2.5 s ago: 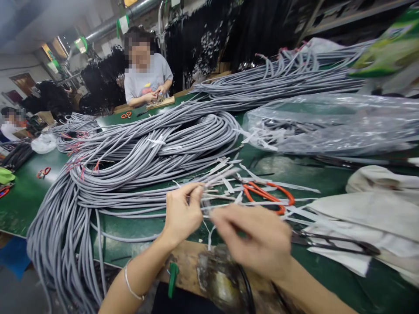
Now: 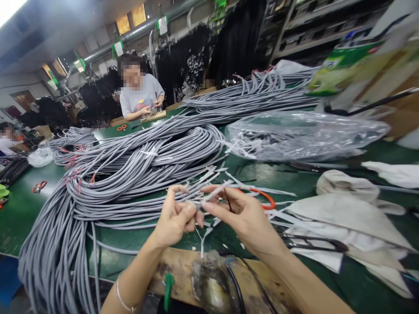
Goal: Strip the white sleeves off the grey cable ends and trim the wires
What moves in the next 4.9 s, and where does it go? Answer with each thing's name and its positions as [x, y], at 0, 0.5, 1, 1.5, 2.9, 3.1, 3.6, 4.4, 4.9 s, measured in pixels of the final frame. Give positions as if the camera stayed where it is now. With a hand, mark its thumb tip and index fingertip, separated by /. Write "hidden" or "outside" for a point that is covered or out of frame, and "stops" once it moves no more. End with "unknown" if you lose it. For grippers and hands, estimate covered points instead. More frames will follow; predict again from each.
grey cable with stripped end: [196, 204] [193, 201] [195, 203] [197, 204] [201, 203] [191, 195] [196, 202] [196, 204] [180, 206]
thin black pick tool: [228, 201] [228, 205] [228, 209] [228, 213] [245, 210] [258, 211] [218, 204] [241, 211] [215, 210]
left hand: [198, 203]/[187, 196] [197, 197]/[194, 192] [198, 199]/[198, 201] [197, 205]/[203, 200] [212, 202]/[206, 211] [201, 193]/[197, 203] [201, 195]/[202, 201] [199, 202]/[206, 200] [186, 188]/[191, 202]
right hand: [202, 201]/[201, 195] [208, 196]/[208, 202] [205, 200]/[205, 207] [206, 200]/[204, 211] [201, 199]/[210, 204] [223, 195]/[221, 199] [194, 203]/[199, 197] [203, 205]/[208, 211] [193, 202]/[211, 224]

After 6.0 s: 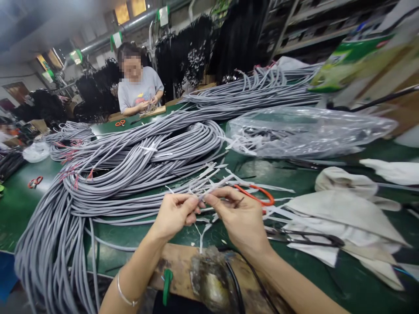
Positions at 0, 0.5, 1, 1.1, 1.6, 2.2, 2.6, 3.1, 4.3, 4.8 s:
grey cable with stripped end: [200, 200] [202, 206] [191, 196] [194, 193] [201, 196] [203, 200] [196, 199] [204, 197] [204, 199] [179, 188]
thin black pick tool: [238, 202] [232, 195] hidden hidden hidden hidden [237, 190] hidden hidden hidden
left hand: [207, 196]/[201, 210] [201, 205]/[205, 207] [187, 196]/[195, 194] [189, 197]/[197, 192] [190, 200]/[202, 193] [194, 203]/[207, 201] [199, 202]/[182, 206] [210, 203]/[202, 195] [214, 204]/[211, 195] [180, 183]/[181, 192]
right hand: [199, 194]/[208, 197] [206, 185]/[212, 192] [212, 196]/[208, 201] [213, 195]/[210, 200] [213, 193]/[211, 201] [215, 198]/[214, 209] [222, 195]/[219, 175] [227, 183]/[242, 180] [221, 191]/[216, 206] [243, 174]/[248, 186]

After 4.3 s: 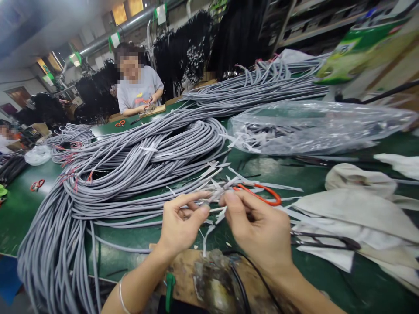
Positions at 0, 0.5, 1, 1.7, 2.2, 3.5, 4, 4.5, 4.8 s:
grey cable with stripped end: [206, 201] [180, 190] [193, 210] [176, 201] [194, 201] [199, 202] [198, 202] [195, 204] [206, 204]
thin black pick tool: hidden hidden [219, 201] [221, 204] [272, 176] hidden hidden hidden hidden
left hand: [217, 207]/[214, 197] [181, 185]/[182, 194] [179, 184]/[181, 201] [167, 174]/[174, 194] [198, 200]/[193, 207] [191, 202]/[196, 208] [194, 203]/[195, 206] [195, 204]/[204, 199] [194, 208]/[212, 207]
right hand: [224, 193]/[219, 209] [247, 175]/[253, 187] [192, 200]/[198, 205] [196, 202]/[199, 206] [253, 175]/[258, 179] [214, 196]/[215, 205] [210, 197]/[213, 204] [209, 195]/[217, 202] [215, 192]/[220, 198]

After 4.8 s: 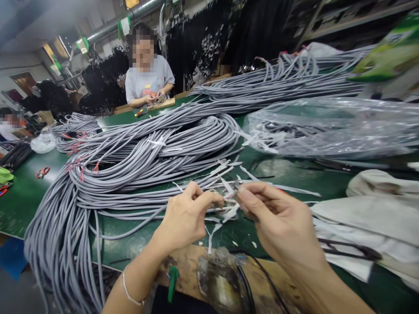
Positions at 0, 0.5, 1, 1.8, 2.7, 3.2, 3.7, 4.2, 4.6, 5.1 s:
grey cable with stripped end: [217, 201] [208, 198] [200, 189] [212, 198] [192, 188] [206, 198] [205, 207] [200, 206] [216, 199] [215, 198]
thin black pick tool: hidden hidden hidden hidden hidden [231, 205] [238, 207] [246, 209] [253, 198] [261, 189]
left hand: [203, 204]/[223, 204] [214, 197]/[188, 199] [207, 191]/[204, 186] [219, 200]/[218, 188] [193, 187]/[198, 189] [205, 192]/[207, 196] [205, 183]/[197, 193] [202, 193]/[196, 187] [227, 205]/[213, 196] [226, 198]/[207, 201]
right hand: [232, 189]/[235, 196] [222, 198]/[222, 168] [232, 192]/[227, 201] [223, 202]/[216, 213] [323, 173]/[293, 189] [201, 199]/[204, 198] [212, 192]/[228, 218] [219, 195]/[223, 196] [225, 190]/[231, 196] [233, 192]/[239, 184]

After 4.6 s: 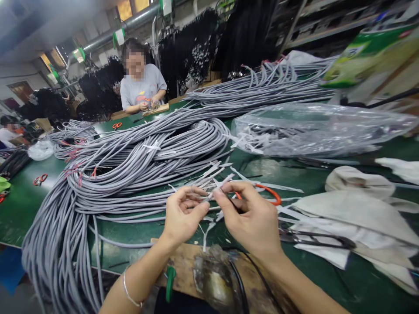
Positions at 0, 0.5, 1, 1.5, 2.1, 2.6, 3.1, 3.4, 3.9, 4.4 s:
grey cable with stripped end: [207, 199] [205, 197] [201, 198] [185, 195] [204, 198] [195, 196] [198, 196] [202, 197] [204, 197] [201, 201]
thin black pick tool: [238, 196] [244, 188] [230, 190] [232, 194] [239, 195] [247, 204] hidden hidden hidden hidden
left hand: [216, 204]/[205, 196] [214, 197]/[199, 201] [215, 199]/[192, 202] [186, 181]/[197, 189] [200, 189]/[206, 199] [158, 173]/[171, 184] [195, 195]/[202, 192] [196, 197]/[204, 194] [198, 198]/[206, 197] [204, 203]/[207, 198]
right hand: [214, 190]/[220, 196] [220, 191]/[226, 184] [201, 197]/[206, 178] [200, 199]/[211, 187] [214, 188]/[212, 193] [219, 190]/[215, 199] unknown

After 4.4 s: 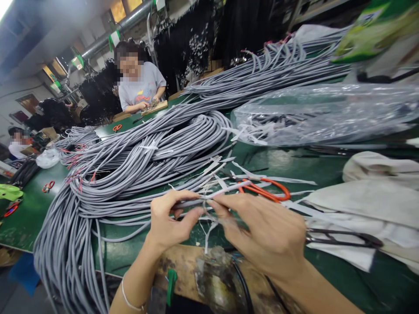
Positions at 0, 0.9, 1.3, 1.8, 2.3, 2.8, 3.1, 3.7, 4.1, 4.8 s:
grey cable with stripped end: [195, 202] [207, 209] [209, 211] [205, 212] [186, 201] [185, 209] [195, 208] [191, 197] [210, 197] [210, 203]
thin black pick tool: hidden hidden [230, 195] [235, 194] [232, 199] [252, 180] [240, 194] [222, 200] [238, 201] [246, 197]
left hand: [199, 205]/[203, 199] [205, 211]/[185, 210] [212, 212]/[181, 207] [204, 210]/[180, 205] [188, 194]/[171, 202] [193, 190]/[192, 212] [203, 193]/[198, 218] [187, 195]/[192, 186] [229, 234]/[237, 226] [211, 200]/[216, 203]
right hand: [213, 199]/[214, 204] [271, 168]/[240, 165] [214, 205]/[196, 176] [218, 208]/[202, 179] [192, 204]/[208, 186] [213, 183]/[218, 179] [214, 186]/[215, 199] [202, 194]/[193, 195] [207, 196]/[201, 199] [225, 193]/[224, 210]

